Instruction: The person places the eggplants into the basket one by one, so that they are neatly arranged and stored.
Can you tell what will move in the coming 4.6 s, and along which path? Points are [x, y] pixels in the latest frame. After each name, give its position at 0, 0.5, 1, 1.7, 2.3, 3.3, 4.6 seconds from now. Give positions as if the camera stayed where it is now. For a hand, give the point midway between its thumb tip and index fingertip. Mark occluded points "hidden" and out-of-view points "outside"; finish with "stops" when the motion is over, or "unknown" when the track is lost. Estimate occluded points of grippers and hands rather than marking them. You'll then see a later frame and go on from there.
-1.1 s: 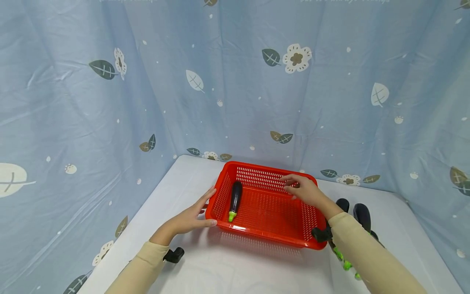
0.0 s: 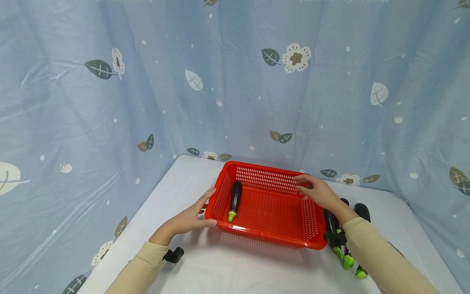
right hand: [295, 184] [301, 186] [309, 187] [318, 191] [327, 198] [345, 208] [366, 216]

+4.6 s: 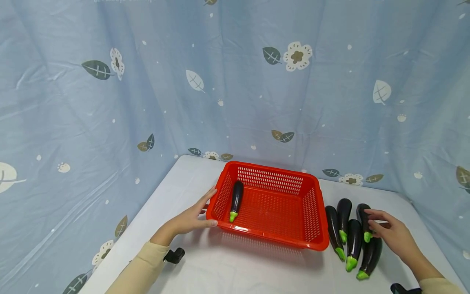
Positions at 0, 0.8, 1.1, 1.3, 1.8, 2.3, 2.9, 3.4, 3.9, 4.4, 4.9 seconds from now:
dark purple eggplant with green stem: [371, 256] [371, 256] [371, 256] [371, 256] [369, 256] [373, 257] [378, 257] [378, 256] [380, 255] [378, 251] [376, 246]
right hand: [370, 217] [382, 228] [381, 233] [379, 237] [374, 238] [377, 241] [382, 241] [381, 240] [385, 239] [385, 236] [383, 228]

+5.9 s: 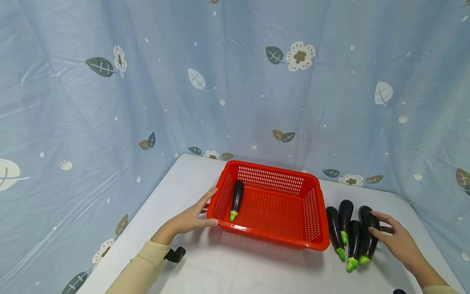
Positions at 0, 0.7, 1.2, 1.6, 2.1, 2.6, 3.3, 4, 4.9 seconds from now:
dark purple eggplant with green stem: [369, 238] [362, 232] [357, 229] [353, 226] [349, 223] [346, 220] [343, 215] [338, 209] [326, 203]
right hand: [372, 220] [365, 215] [359, 212] [356, 209] [351, 207] [347, 203] [343, 199] [339, 192] [325, 186]

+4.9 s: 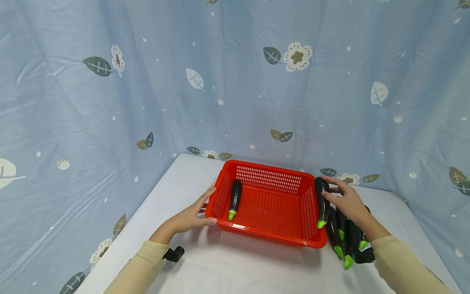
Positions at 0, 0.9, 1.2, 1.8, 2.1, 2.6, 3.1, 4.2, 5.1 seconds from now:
dark purple eggplant with green stem: [323, 202] [310, 198] [305, 197] [299, 194] [295, 193] [287, 193] [281, 194] [268, 195] [261, 196]
right hand: [323, 185] [309, 181] [304, 180] [297, 177] [292, 177] [284, 177] [278, 179] [265, 181] [257, 183]

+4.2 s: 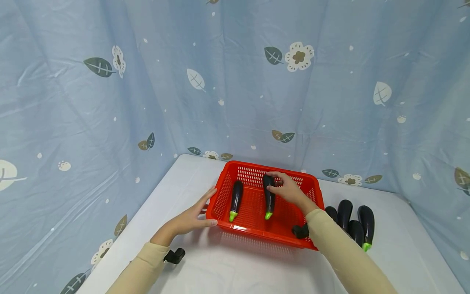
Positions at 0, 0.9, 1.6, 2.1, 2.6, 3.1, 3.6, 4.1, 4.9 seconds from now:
dark purple eggplant with green stem: [269, 196] [262, 197] [257, 198] [254, 201] [247, 202] stops
right hand: [266, 182] [258, 184] [252, 185] [250, 188] [249, 191] [251, 191] [254, 190] [257, 189] [261, 189]

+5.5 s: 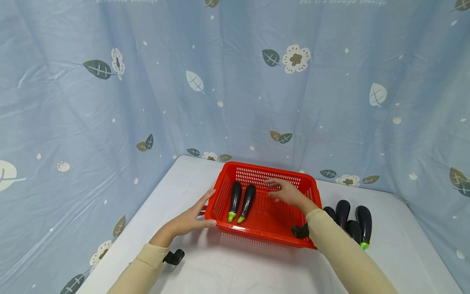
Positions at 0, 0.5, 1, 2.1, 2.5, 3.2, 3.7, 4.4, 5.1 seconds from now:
right hand: [265, 190] [269, 188] [276, 187] [287, 184] [292, 183] [300, 182] [306, 183] [313, 185] [320, 188]

